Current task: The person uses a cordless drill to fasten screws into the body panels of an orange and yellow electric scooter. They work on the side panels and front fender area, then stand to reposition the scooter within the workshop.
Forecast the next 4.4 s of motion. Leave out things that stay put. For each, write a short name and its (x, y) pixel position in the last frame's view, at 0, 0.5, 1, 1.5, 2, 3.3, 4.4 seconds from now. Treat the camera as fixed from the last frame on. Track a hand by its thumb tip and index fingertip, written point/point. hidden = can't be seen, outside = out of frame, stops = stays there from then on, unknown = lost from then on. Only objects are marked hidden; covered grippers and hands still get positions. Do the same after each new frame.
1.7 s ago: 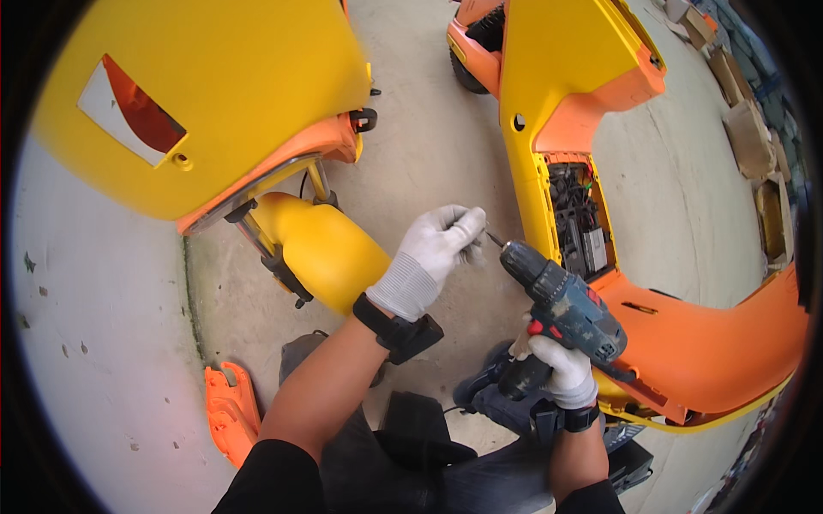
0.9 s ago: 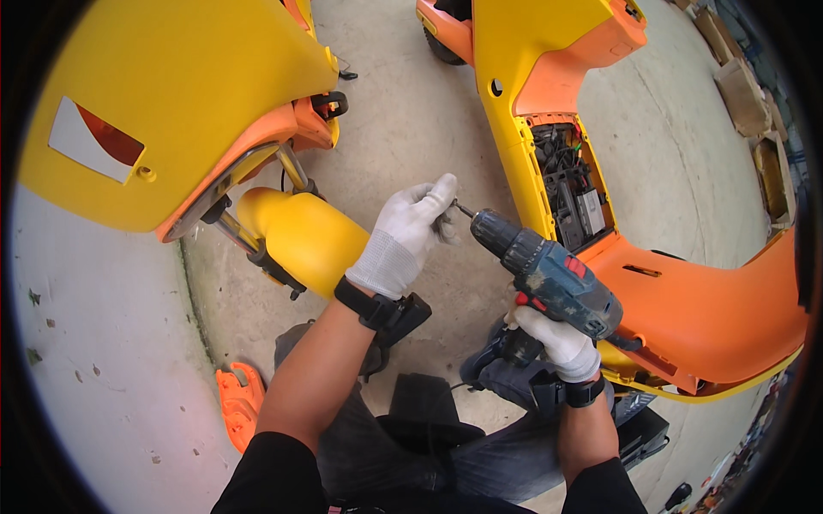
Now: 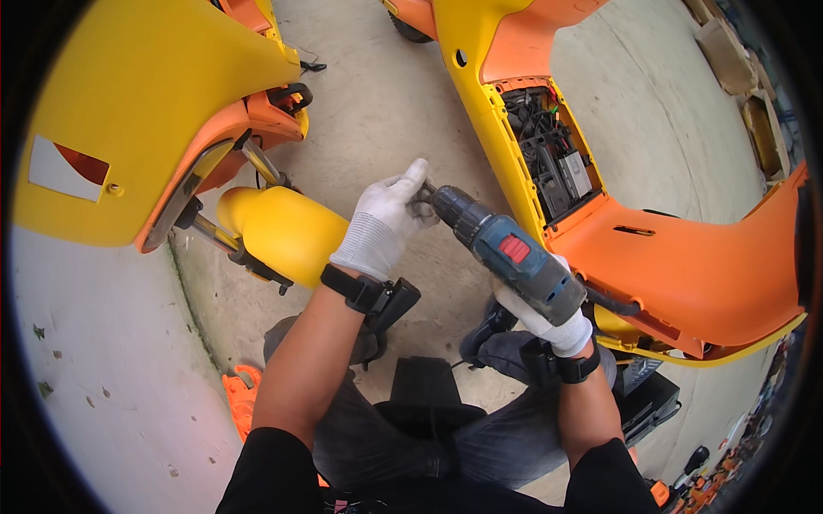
blue cordless drill: (517, 261) (535, 244) (534, 241) (580, 154) (553, 124) (552, 94) (538, 64)
left hand: (420, 160)/(424, 182) (413, 160)/(424, 177) (376, 144)/(427, 166) (386, 146)/(433, 167) (428, 167)/(446, 183) (460, 177)/(465, 188) (442, 161)/(449, 171)
right hand: (498, 291)/(501, 260) (496, 280)/(498, 263) (495, 276)/(498, 254) (557, 170)/(546, 162) (538, 134)/(535, 135) (540, 112)/(544, 120) (542, 94)/(548, 98)

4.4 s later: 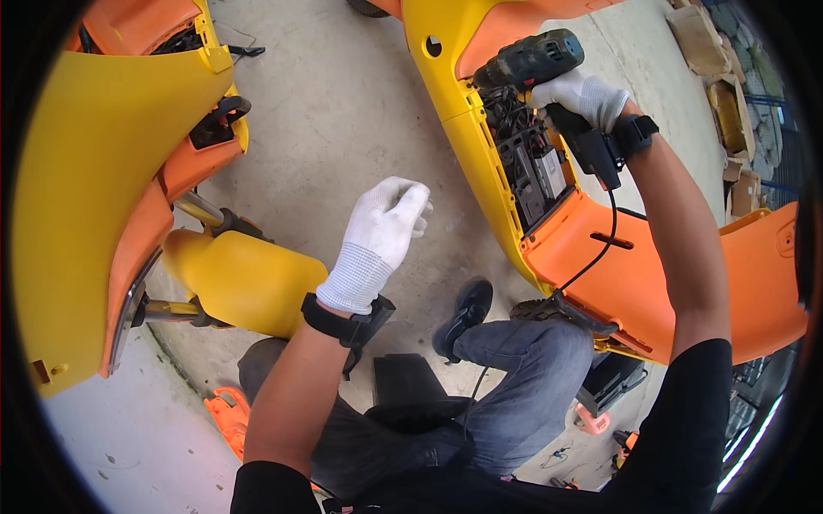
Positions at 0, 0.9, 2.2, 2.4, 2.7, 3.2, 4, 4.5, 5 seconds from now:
blue cordless drill: (535, 67) (532, 81) (390, 284) (398, 287) (405, 289) stops
left hand: (420, 189)/(427, 196) (423, 214)/(428, 217) (419, 225)/(425, 223) (440, 221)/(443, 221) (413, 217)/(417, 219) (293, 324)/(295, 320) (247, 322)/(252, 333) (314, 181)/(304, 209) outside
right hand: (535, 101)/(539, 105) (525, 110)/(530, 110) (405, 291)/(406, 288) (410, 298)/(412, 296) (413, 290)/(419, 284) (492, 314)/(487, 313) unknown

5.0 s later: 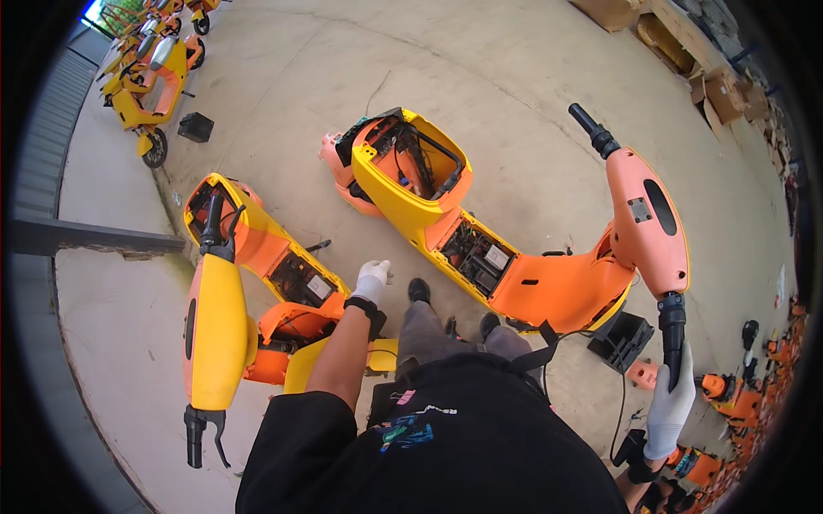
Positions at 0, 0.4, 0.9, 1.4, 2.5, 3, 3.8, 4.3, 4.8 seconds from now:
left hand: (386, 261)/(387, 265) (386, 246)/(387, 251) (409, 215)/(408, 228) (394, 238)/(399, 252) (560, 227)/(563, 225) (534, 115)/(530, 125) (573, 135)/(579, 145) (572, 129)/(574, 127) (597, 132)/(601, 130)
right hand: (669, 370)/(685, 340) (677, 366)/(693, 345) (544, 155)/(554, 129) (401, 115)/(392, 101) (387, 137)/(389, 137) (384, 138)/(381, 130) (410, 137)/(419, 129) (416, 146)/(431, 146) (415, 155)/(427, 149)

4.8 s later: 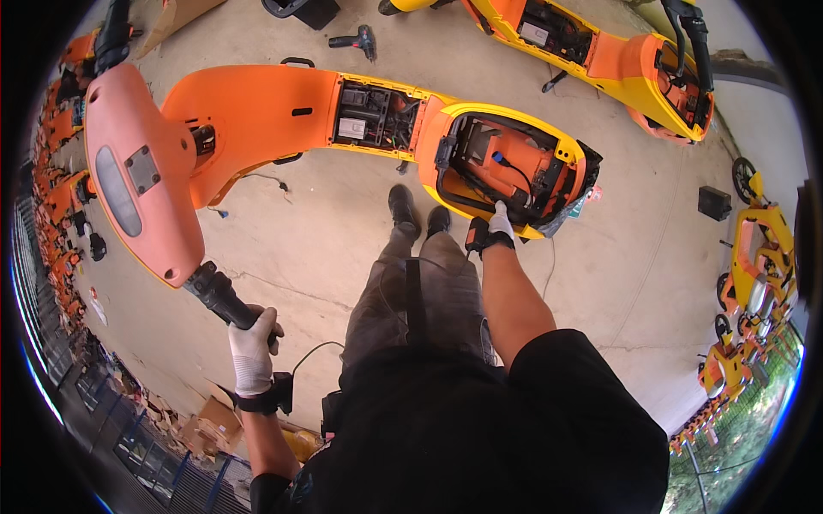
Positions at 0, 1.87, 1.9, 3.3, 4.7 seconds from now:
left hand: (273, 305)/(269, 309) (200, 297)/(195, 298) (200, 297)/(195, 298) (161, 278)/(157, 276) (239, 288)/(240, 292)
right hand: (504, 202)/(491, 215) (515, 197)/(514, 215) (516, 197)/(513, 215) (530, 200)/(532, 220) (521, 169)/(519, 183)

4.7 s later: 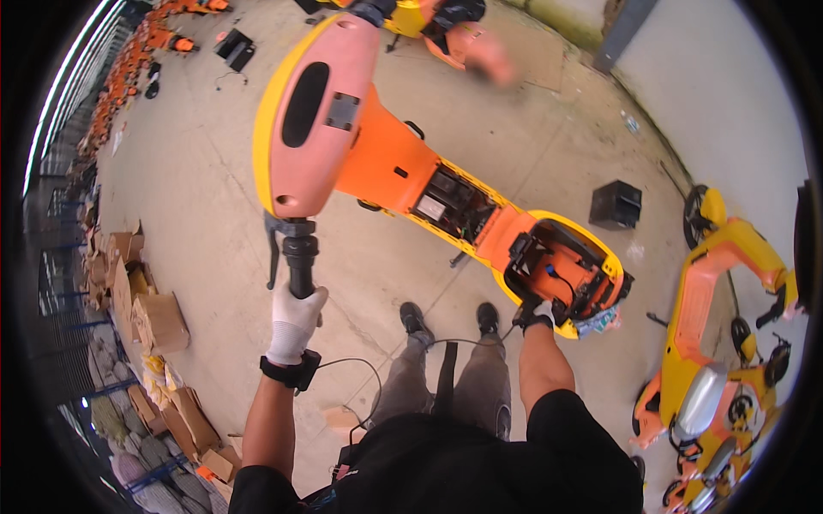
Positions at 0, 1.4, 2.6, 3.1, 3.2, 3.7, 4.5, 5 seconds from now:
orange and yellow scooter with pink handlebar cover: (455, 206) (460, 216) (472, 234) (479, 235) (480, 238) (480, 232) (477, 228) (472, 217)
left hand: (321, 290)/(315, 296) (311, 299)/(302, 295) (269, 289)/(257, 273) (247, 286)/(238, 272) (244, 280)/(235, 265) (217, 262)/(211, 251) (360, 328)/(352, 332) (364, 334)/(363, 342)
right hand: (545, 282)/(536, 294) (541, 280)/(523, 282) (531, 266)/(517, 268) (520, 283)/(507, 287) (517, 284)/(505, 290) (500, 289)/(487, 299) (506, 286)/(493, 293) (498, 295)/(484, 304)

